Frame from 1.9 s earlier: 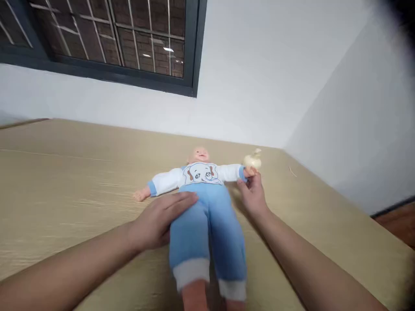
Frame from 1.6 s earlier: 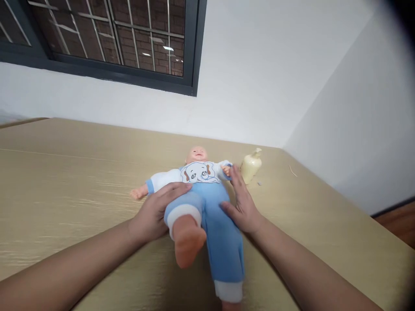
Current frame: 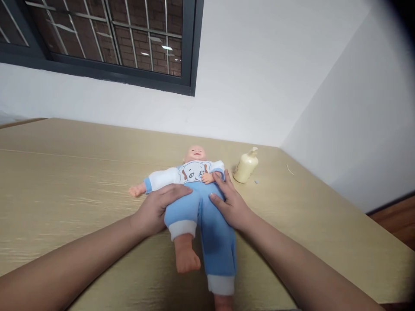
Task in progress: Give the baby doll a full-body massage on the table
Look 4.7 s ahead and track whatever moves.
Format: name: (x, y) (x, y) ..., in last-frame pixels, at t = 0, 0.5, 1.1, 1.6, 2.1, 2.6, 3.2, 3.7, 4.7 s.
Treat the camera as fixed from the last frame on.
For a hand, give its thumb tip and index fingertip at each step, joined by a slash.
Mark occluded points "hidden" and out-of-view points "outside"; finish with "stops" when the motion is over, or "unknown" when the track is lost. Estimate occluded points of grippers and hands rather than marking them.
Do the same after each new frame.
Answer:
left hand: (183, 209)/(194, 193) (181, 220)/(192, 193) (184, 209)/(191, 187) (182, 216)/(195, 190) (180, 223)/(194, 192) (182, 206)/(193, 188) (181, 221)/(193, 195) (180, 212)/(192, 194) (182, 219)/(193, 196)
right hand: (212, 196)/(215, 174) (244, 172)/(238, 171) (213, 195)/(220, 170) (220, 189)/(230, 166) (242, 174)/(243, 172) (220, 189)/(226, 167) (228, 180)/(235, 166) (230, 180)/(236, 166) (232, 179)/(235, 171)

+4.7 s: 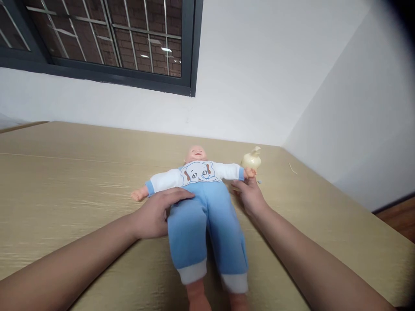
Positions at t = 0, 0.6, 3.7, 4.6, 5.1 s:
baby doll in blue overalls: (202, 193) (203, 192) (197, 191) (194, 192) (192, 205)
left hand: (185, 221)/(196, 197) (187, 206)/(195, 190) (180, 219)/(189, 198) (173, 176)/(166, 169) (185, 207)/(181, 173)
right hand: (235, 180)/(237, 171) (221, 193)/(222, 171) (215, 233)/(199, 224) unknown

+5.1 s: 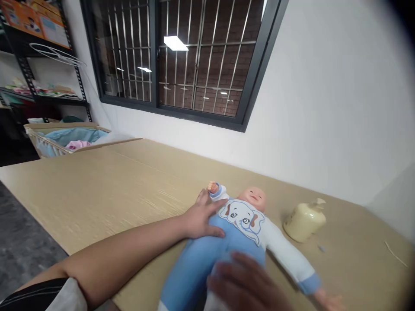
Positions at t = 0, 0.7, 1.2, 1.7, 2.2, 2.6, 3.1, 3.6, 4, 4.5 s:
baby doll in blue overalls: (232, 240) (235, 239) (240, 231) (240, 237) (242, 238) (239, 229) (241, 236) (244, 230) (243, 236) (249, 237)
left hand: (225, 239)/(225, 201) (224, 232)/(211, 192) (229, 232)/(237, 212) (225, 231)/(213, 193) (227, 229)/(224, 200) (229, 231)/(235, 211) (227, 225)/(213, 193) (230, 231)/(241, 220) (228, 228)/(226, 204) (228, 227)/(232, 211)

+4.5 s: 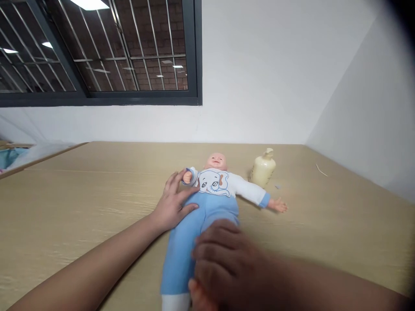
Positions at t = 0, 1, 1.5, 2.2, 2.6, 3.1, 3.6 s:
baby doll in blue overalls: (210, 206) (207, 204) (208, 197) (209, 202) (207, 199) (208, 203) (210, 203)
left hand: (196, 203)/(197, 187) (193, 200)/(181, 176) (196, 202)/(204, 188) (193, 200)/(180, 174) (196, 202)/(204, 187) (194, 201)/(178, 173) (192, 197)/(177, 177)
right hand: (194, 280)/(202, 276) (186, 310)/(195, 301) (200, 228)/(202, 220) (188, 309)/(193, 305) (198, 242)/(201, 235) outside/(196, 309) outside/(190, 309)

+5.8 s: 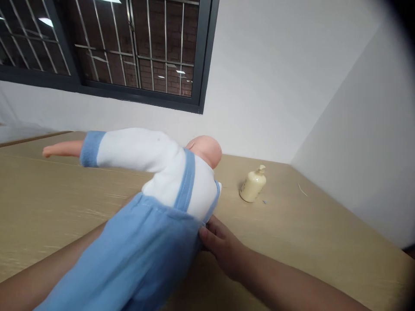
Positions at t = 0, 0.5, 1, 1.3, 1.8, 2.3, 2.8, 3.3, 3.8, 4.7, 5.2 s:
baby doll in blue overalls: (162, 225) (187, 215) (194, 214) (193, 214) (194, 217) (195, 212) stops
right hand: (200, 229)/(187, 217) (202, 222)/(207, 201) (205, 215)/(209, 205) (206, 217)/(213, 213) (200, 216)/(198, 211) (199, 202)/(200, 207) (198, 202)/(198, 205) (198, 202)/(199, 202) (199, 203)/(196, 191) (199, 198)/(199, 193) (200, 199)/(198, 189)

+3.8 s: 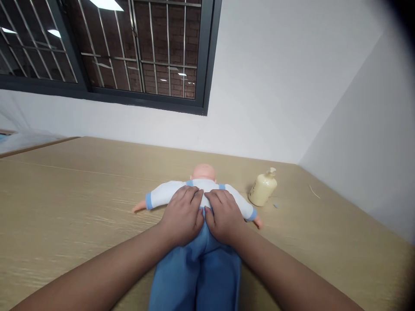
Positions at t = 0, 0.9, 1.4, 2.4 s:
left hand: (199, 209)/(204, 192) (204, 205)/(208, 197) (204, 205)/(206, 194) (192, 196)/(193, 195)
right hand: (208, 208)/(204, 196) (207, 203)/(207, 198) (208, 204)/(206, 193) (212, 201)/(216, 198)

